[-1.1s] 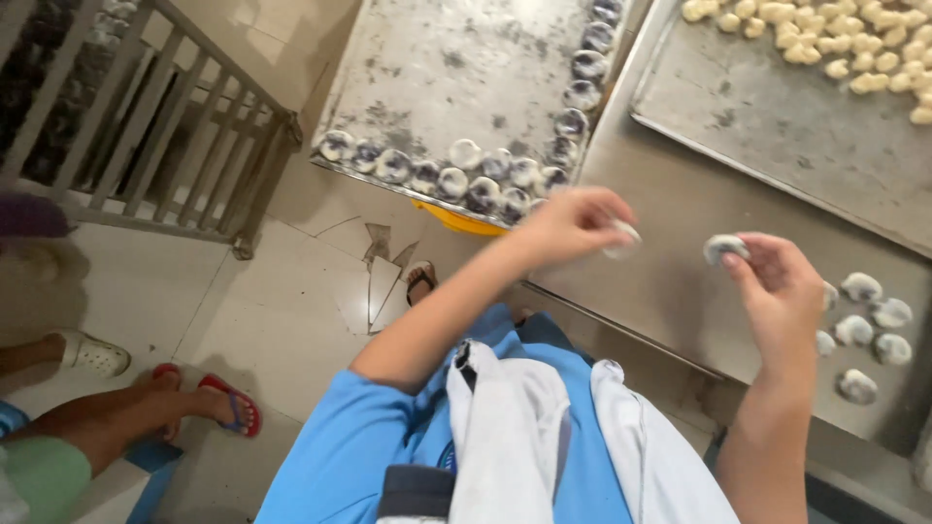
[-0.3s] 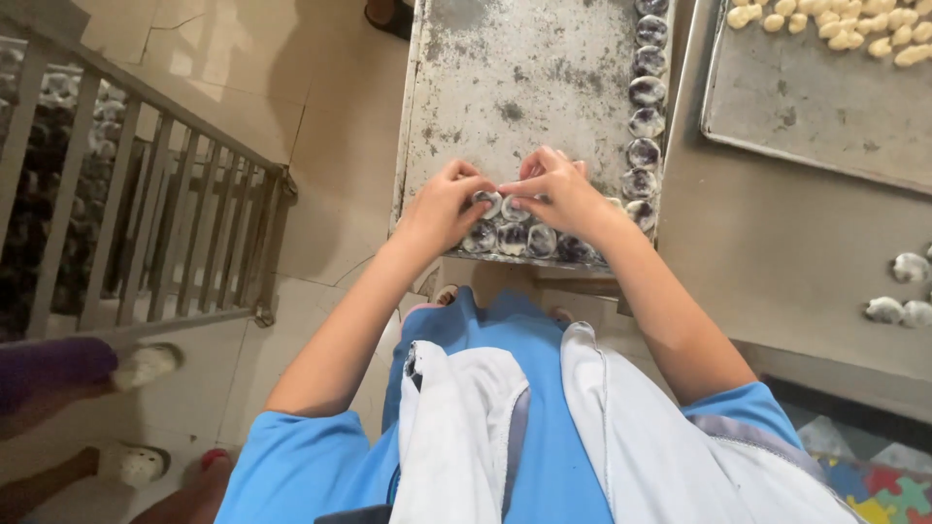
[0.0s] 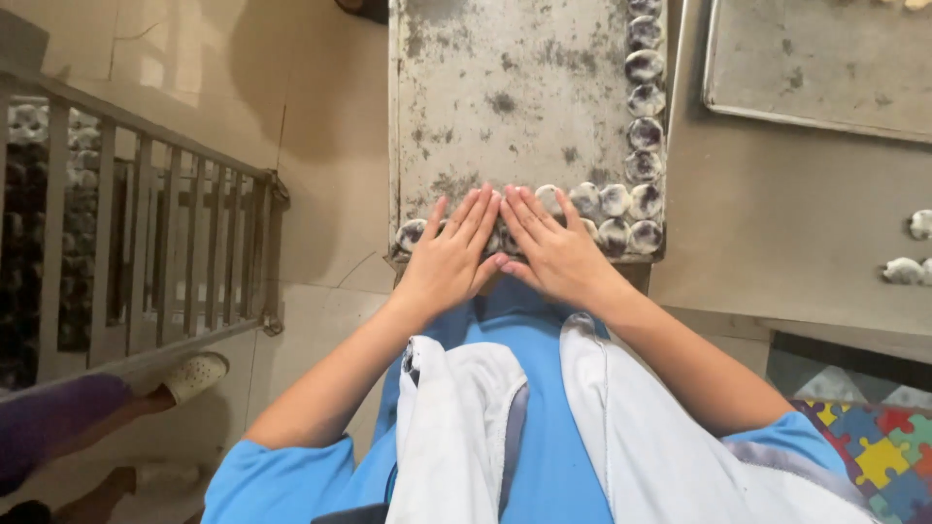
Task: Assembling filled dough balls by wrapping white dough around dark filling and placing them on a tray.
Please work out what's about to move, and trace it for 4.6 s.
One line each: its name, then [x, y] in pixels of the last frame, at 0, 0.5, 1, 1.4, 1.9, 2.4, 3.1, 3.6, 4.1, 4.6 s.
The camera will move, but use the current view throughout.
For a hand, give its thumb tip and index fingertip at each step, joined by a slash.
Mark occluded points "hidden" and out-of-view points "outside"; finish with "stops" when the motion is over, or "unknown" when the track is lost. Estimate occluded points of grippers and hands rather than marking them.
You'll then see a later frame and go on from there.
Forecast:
white dough ball with dark filling: [903, 271] [903, 271] [903, 271] [876, 275] [838, 280] [462, 182] [416, 212] [420, 212] [425, 210] [431, 209]
white dough ball with dark filling: [928, 271] [928, 271] [928, 271] [919, 278] outside [632, 212] [443, 213] [433, 211] [423, 209] hidden
left hand: [507, 256]/[499, 200] [516, 268]/[500, 206] [722, 260]/[745, 201] [896, 282]/[901, 263] [840, 288]/[845, 277] [466, 194]/[468, 157] [412, 214]/[421, 200] [468, 281]/[427, 206] [451, 246]/[410, 181] [506, 224]/[478, 168]
right hand: [501, 266]/[500, 206] [515, 250]/[506, 205] outside outside/[930, 258] [929, 303]/outside [623, 220]/[630, 195] [444, 209]/[430, 193] [483, 268]/[436, 220] [523, 262]/[521, 190] [900, 247]/outside

